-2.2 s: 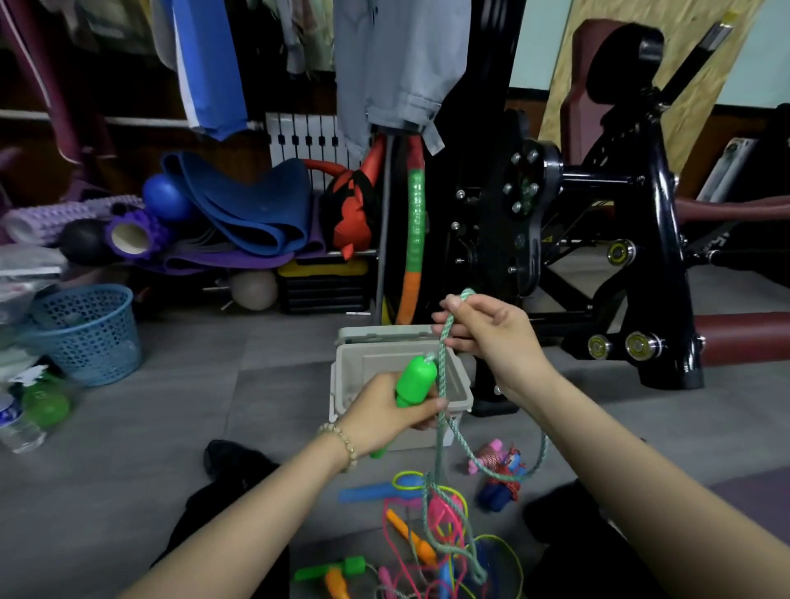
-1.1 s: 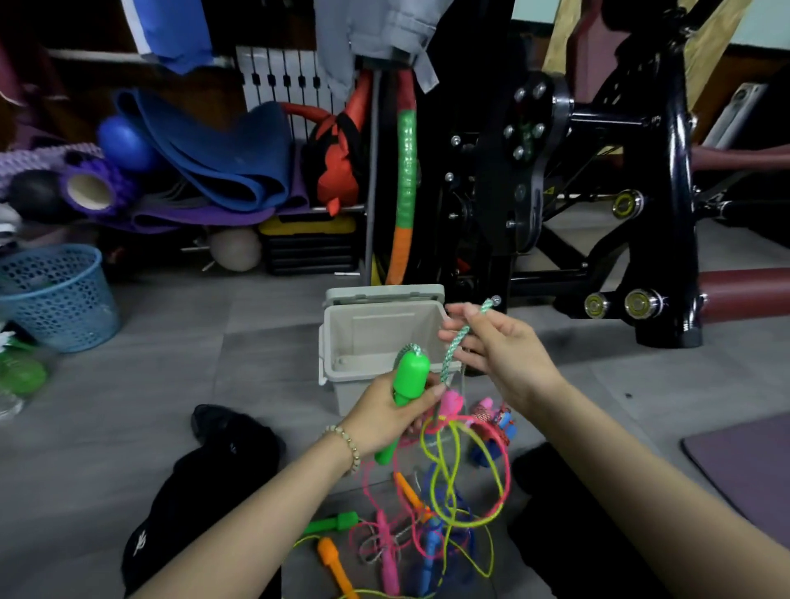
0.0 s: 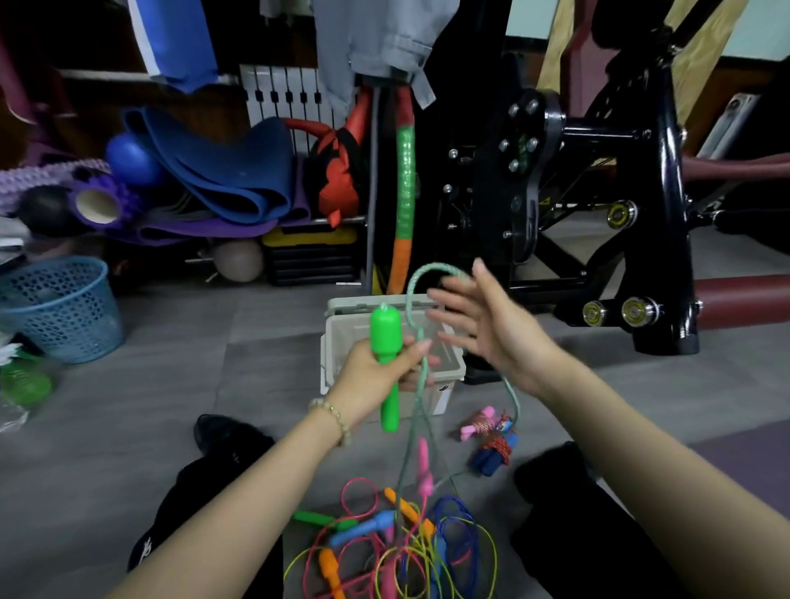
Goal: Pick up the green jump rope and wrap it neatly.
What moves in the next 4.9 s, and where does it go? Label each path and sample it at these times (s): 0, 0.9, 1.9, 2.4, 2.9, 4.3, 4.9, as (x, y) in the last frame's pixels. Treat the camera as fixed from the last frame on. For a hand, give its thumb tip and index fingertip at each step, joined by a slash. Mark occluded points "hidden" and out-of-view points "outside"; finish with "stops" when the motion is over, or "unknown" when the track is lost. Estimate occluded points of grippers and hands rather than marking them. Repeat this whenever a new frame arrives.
green jump rope: (388, 352) (381, 295) (357, 286) (394, 353) (344, 279) (410, 384) (411, 405)
left hand: (428, 346)/(427, 347) (423, 282)/(427, 285) (394, 266)/(402, 265) (433, 351)/(439, 353) (368, 239)/(391, 250) (413, 350)/(426, 366) (439, 399)/(456, 399)
right hand: (469, 264)/(434, 279) (445, 321)/(411, 335) (409, 445)/(411, 453) (462, 266)/(443, 273) (424, 374)/(408, 389) (438, 353)/(419, 352) (418, 360)/(431, 340)

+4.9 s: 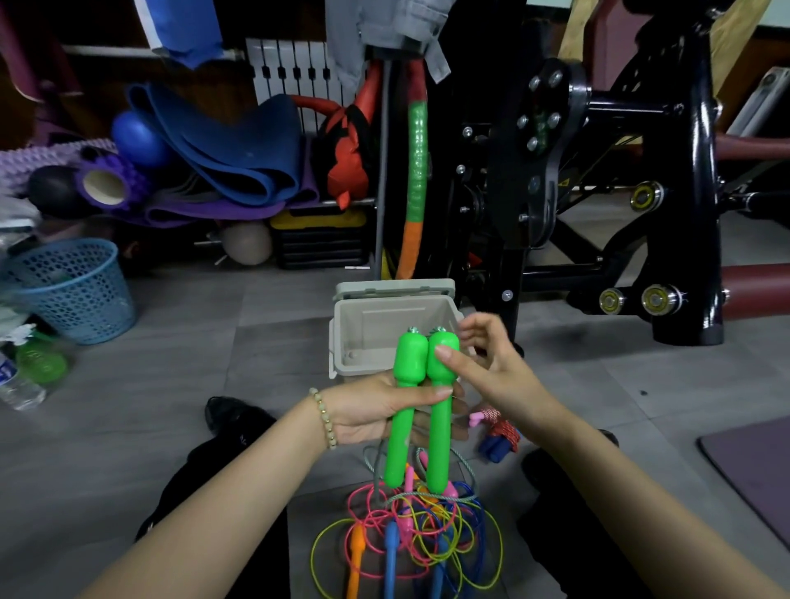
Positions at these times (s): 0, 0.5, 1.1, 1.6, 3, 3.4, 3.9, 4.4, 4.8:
green jump rope: (422, 395) (436, 397) (444, 385) (446, 381) (397, 311) (402, 313) (457, 353) (464, 376) (435, 343)
left hand: (451, 389)/(469, 390) (466, 418)/(475, 402) (469, 417)/(474, 407) (465, 425)/(470, 420) (415, 326)/(419, 341) (414, 326)/(409, 348) (462, 369)/(422, 383) (452, 393)/(402, 387) (431, 346)/(418, 395)
right hand: (430, 349)/(443, 328) (417, 376)/(425, 334) (425, 354)/(439, 316) (423, 355)/(447, 310) (423, 370)/(428, 354) (431, 321)/(444, 315) (429, 332)/(464, 327) (420, 362)/(428, 358) (475, 261)/(400, 314)

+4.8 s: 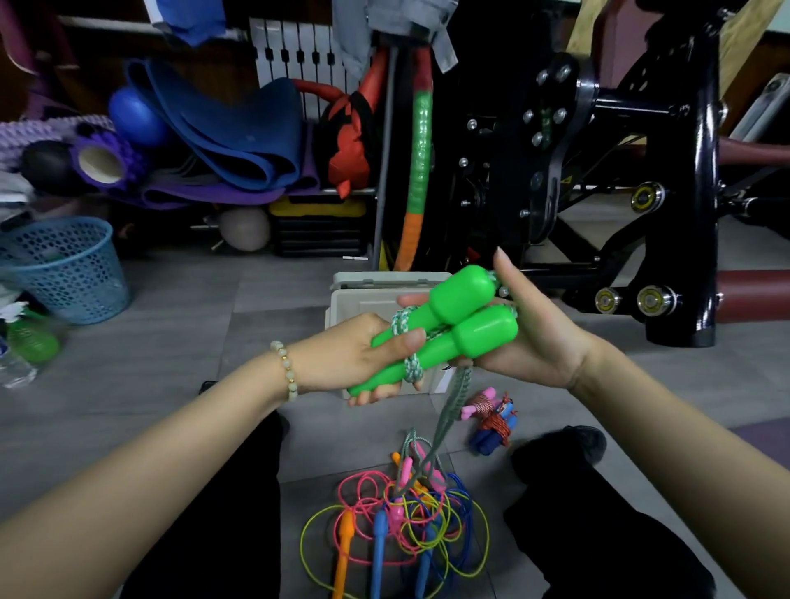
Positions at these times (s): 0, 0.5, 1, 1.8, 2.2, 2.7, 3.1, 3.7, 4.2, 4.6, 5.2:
green jump rope: (434, 333) (424, 317) (406, 316) (408, 341) (422, 361) (438, 385) (443, 369) (433, 371) (395, 308) (388, 296) (429, 345)
left hand: (431, 336)/(415, 384) (414, 313)/(421, 372) (413, 310)/(400, 340) (423, 346)/(404, 360) (435, 378)/(401, 383) (434, 397)/(378, 385) (445, 388)/(451, 345) (429, 372)/(420, 363) (390, 286)/(398, 297) (384, 275)/(387, 299) (439, 340)/(423, 344)
right hand: (478, 253)/(400, 304) (406, 348)/(405, 341) (417, 351)/(412, 339) (424, 325)/(439, 351) (424, 360)/(422, 338) (408, 363)/(427, 375) (411, 330)/(450, 354) (421, 316)/(417, 334) (412, 345)/(399, 331) (421, 333)/(416, 350) (432, 317)/(456, 304)

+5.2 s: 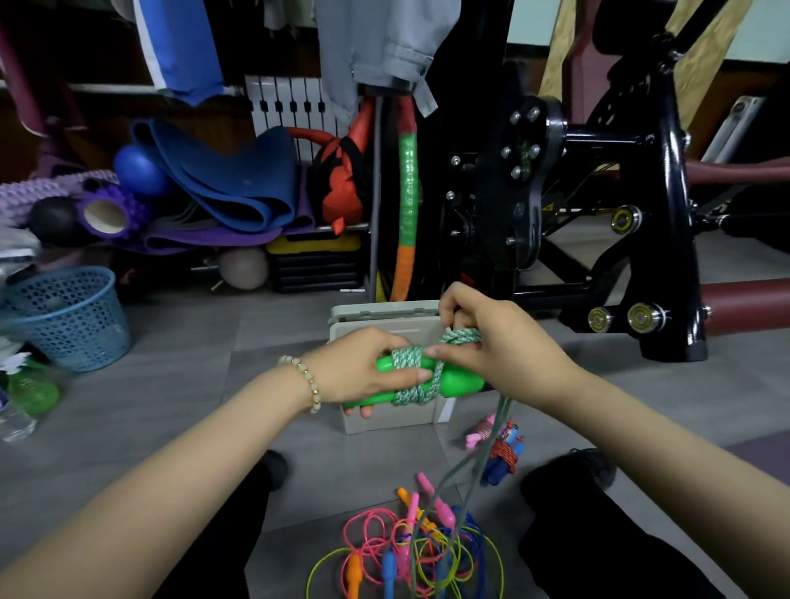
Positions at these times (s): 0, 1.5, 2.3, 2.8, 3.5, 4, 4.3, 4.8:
green jump rope: (422, 374) (419, 389) (392, 367) (398, 355) (412, 373) (417, 375) (416, 379) (429, 389)
left hand: (431, 369)/(417, 374) (430, 378)/(418, 399) (385, 349)/(389, 371) (395, 340)/(401, 354) (418, 364)/(423, 357) (440, 387)/(418, 369) (431, 392)/(431, 355) (439, 398)/(429, 371)
right hand: (422, 348)/(444, 333) (410, 330)/(400, 342) (413, 391)/(419, 394) (441, 344)/(447, 373) (420, 340)/(434, 355) (405, 353)/(429, 343) (424, 387)/(415, 373) (421, 361)/(463, 364)

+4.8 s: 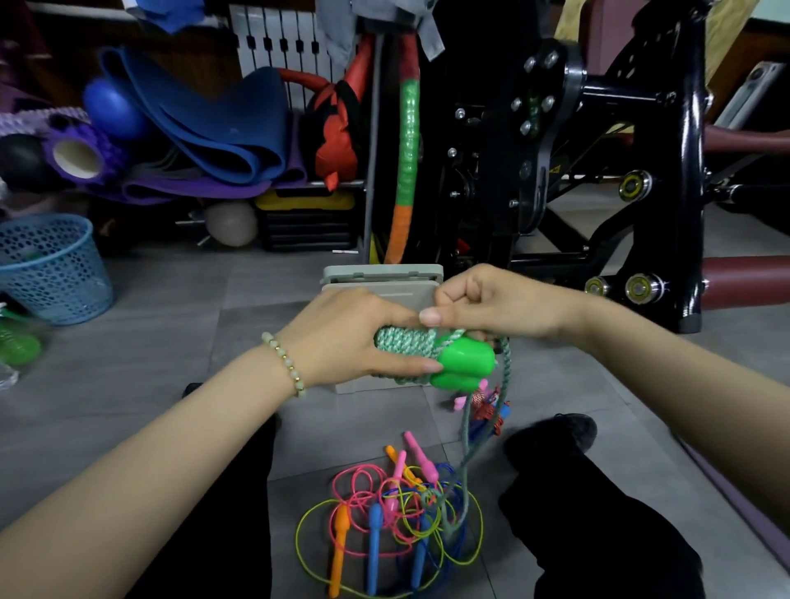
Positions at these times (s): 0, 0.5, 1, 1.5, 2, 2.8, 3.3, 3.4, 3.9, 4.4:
green jump rope: (427, 352) (413, 353) (406, 376) (406, 360) (404, 328) (426, 358) (448, 370) (454, 375) (446, 338) (434, 307)
left hand: (438, 362)/(427, 335) (421, 335)/(422, 341) (417, 358)/(406, 347) (412, 337)/(406, 346) (411, 313)/(389, 317) (448, 372)/(435, 329) (461, 369)/(459, 333) (466, 374)/(454, 335) (447, 324)/(453, 256) (437, 285)/(427, 292)
right hand: (421, 323)/(465, 327) (428, 312)/(398, 319) (414, 357)/(393, 356) (413, 366)/(398, 374) (410, 357)/(416, 379) (424, 357)/(442, 343) (431, 337)/(469, 339) (430, 333)/(477, 336) (473, 265)/(433, 299) (446, 301)/(417, 300)

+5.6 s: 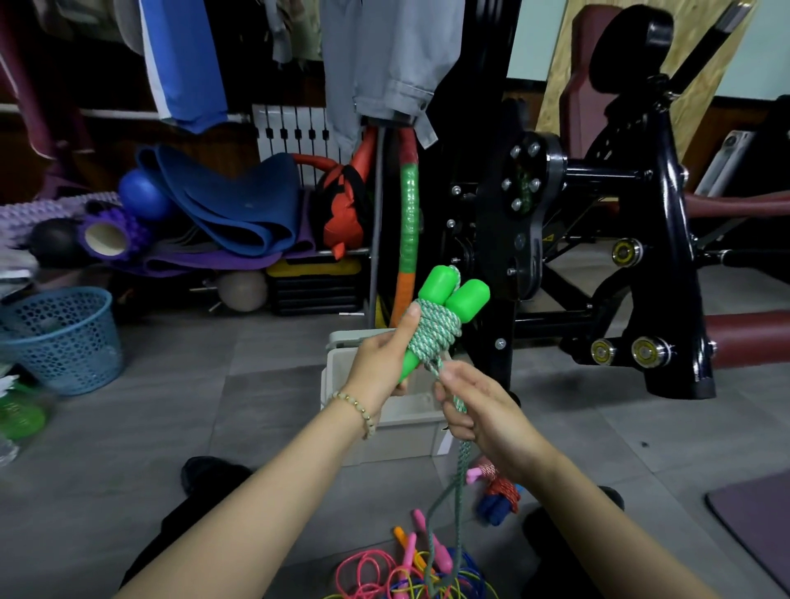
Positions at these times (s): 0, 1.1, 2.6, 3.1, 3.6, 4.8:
green jump rope: (434, 327) (452, 396) (447, 397) (455, 350) (459, 352) (446, 376)
left hand: (418, 305)/(405, 350) (456, 394)/(444, 359) (441, 374)/(410, 351) (433, 329)/(418, 325) (450, 331)/(450, 351) (438, 369)/(437, 354)
right hand: (437, 370)/(432, 379) (441, 362)/(439, 358) (457, 360)/(418, 362) (432, 363)/(414, 340) (439, 357)/(442, 376) (438, 351)/(429, 394)

